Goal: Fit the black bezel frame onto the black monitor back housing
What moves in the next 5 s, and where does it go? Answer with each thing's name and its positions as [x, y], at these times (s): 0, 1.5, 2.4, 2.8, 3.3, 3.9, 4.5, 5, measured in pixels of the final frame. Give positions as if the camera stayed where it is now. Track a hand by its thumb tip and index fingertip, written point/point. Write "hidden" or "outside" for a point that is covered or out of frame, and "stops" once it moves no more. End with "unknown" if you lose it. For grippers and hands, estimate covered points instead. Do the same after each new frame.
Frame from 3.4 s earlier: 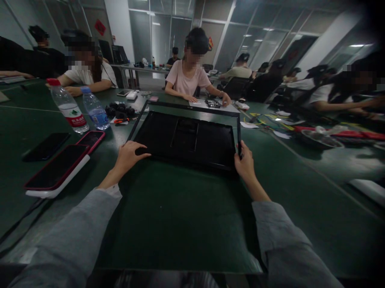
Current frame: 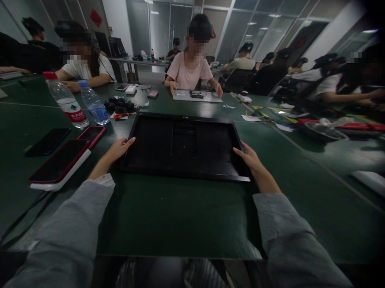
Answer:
black bezel frame: [185, 144] hidden [300, 119] [267, 112] [188, 122] [175, 138] [176, 143] [175, 143]
black monitor back housing: [185, 145] hidden [301, 148] stops
left hand: [136, 138]/[130, 146] [133, 140]/[133, 142] [134, 140]/[134, 142] [130, 138]/[132, 138] [128, 130]/[127, 129] [127, 141]/[126, 141] [129, 145]/[126, 144] [128, 145]/[127, 143]

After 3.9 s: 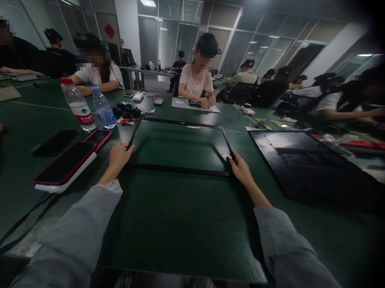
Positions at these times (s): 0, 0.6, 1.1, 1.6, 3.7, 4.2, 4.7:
black bezel frame: [180, 146] [180, 151] [180, 150] [181, 150] [185, 145] [189, 138] [196, 123]
black monitor back housing: [310, 163] [310, 163] [310, 163] [310, 163] hidden hidden [259, 146]
left hand: [133, 146]/[131, 146] [134, 150]/[131, 149] [133, 150]/[132, 148] [135, 150]/[133, 148] [153, 159]/[146, 156] [151, 155]/[146, 152] [150, 148]/[144, 147]

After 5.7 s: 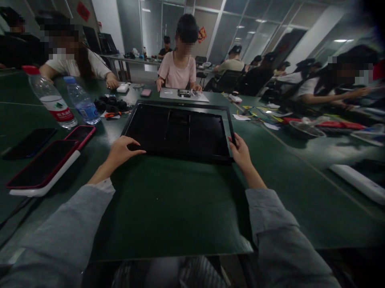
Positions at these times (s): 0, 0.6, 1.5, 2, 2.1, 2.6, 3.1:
black bezel frame: [179, 130] [179, 130] [178, 133] [175, 134] [175, 133] [176, 139] [178, 145]
black monitor back housing: [177, 133] [177, 133] [177, 133] [175, 135] [175, 134] [176, 140] [178, 146]
left hand: [145, 151]/[138, 146] [145, 151]/[140, 147] [126, 139]/[123, 136] [126, 140]/[124, 136] [126, 140]/[124, 136] [127, 139]/[124, 142] [128, 139]/[126, 145]
right hand: [228, 142]/[231, 132] [225, 145]/[228, 136] [233, 141]/[249, 126] [223, 143]/[232, 135] [223, 143]/[227, 136] [223, 147]/[226, 138] [224, 144]/[226, 135]

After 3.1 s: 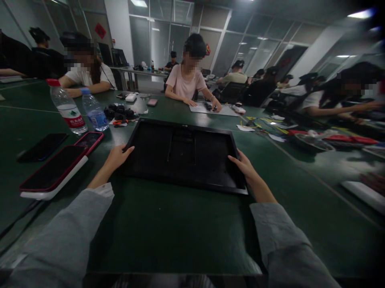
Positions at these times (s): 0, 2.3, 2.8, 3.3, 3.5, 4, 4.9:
black bezel frame: [182, 154] [286, 130] [209, 127] [174, 134] [176, 141] [174, 148] [177, 149]
black monitor back housing: [182, 154] [288, 158] stops
left hand: [134, 146]/[131, 151] [123, 145]/[124, 143] [129, 138]/[123, 133] [131, 142]/[128, 145] [131, 147]/[131, 149] [129, 151]/[127, 150] [145, 155]/[143, 148]
right hand: [228, 155]/[230, 146] [286, 156]/[322, 150] [260, 150]/[277, 138] [223, 157]/[226, 149] [226, 158]/[225, 152] [224, 160]/[223, 155] [242, 151]/[260, 137]

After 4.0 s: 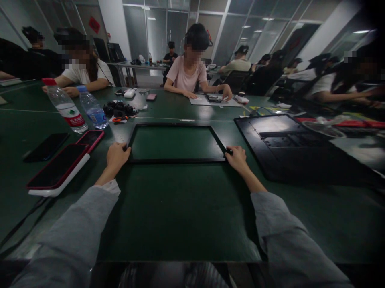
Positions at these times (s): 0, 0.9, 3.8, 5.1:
black bezel frame: [175, 143] [177, 144] [183, 132] [180, 141]
black monitor back housing: [292, 147] [292, 147] [292, 147] [180, 141]
left hand: [129, 148]/[128, 147] [146, 152]/[144, 144] [147, 151]/[140, 146] [129, 142]/[124, 137]
right hand: [226, 153]/[226, 148] [244, 142]/[263, 127] unknown

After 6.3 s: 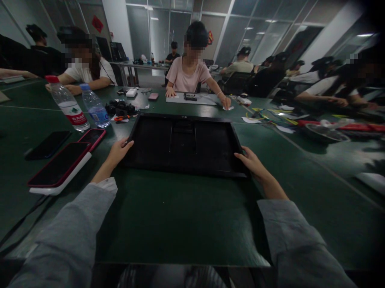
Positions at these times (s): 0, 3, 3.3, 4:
black bezel frame: [183, 144] [209, 122] [192, 123] [181, 142]
black monitor back housing: [183, 145] [301, 152] stops
left hand: [136, 141]/[134, 138] [138, 137]/[123, 127] [133, 136]/[133, 135] [133, 147]/[134, 145]
right hand: [233, 153]/[234, 147] [262, 143]/[283, 132] unknown

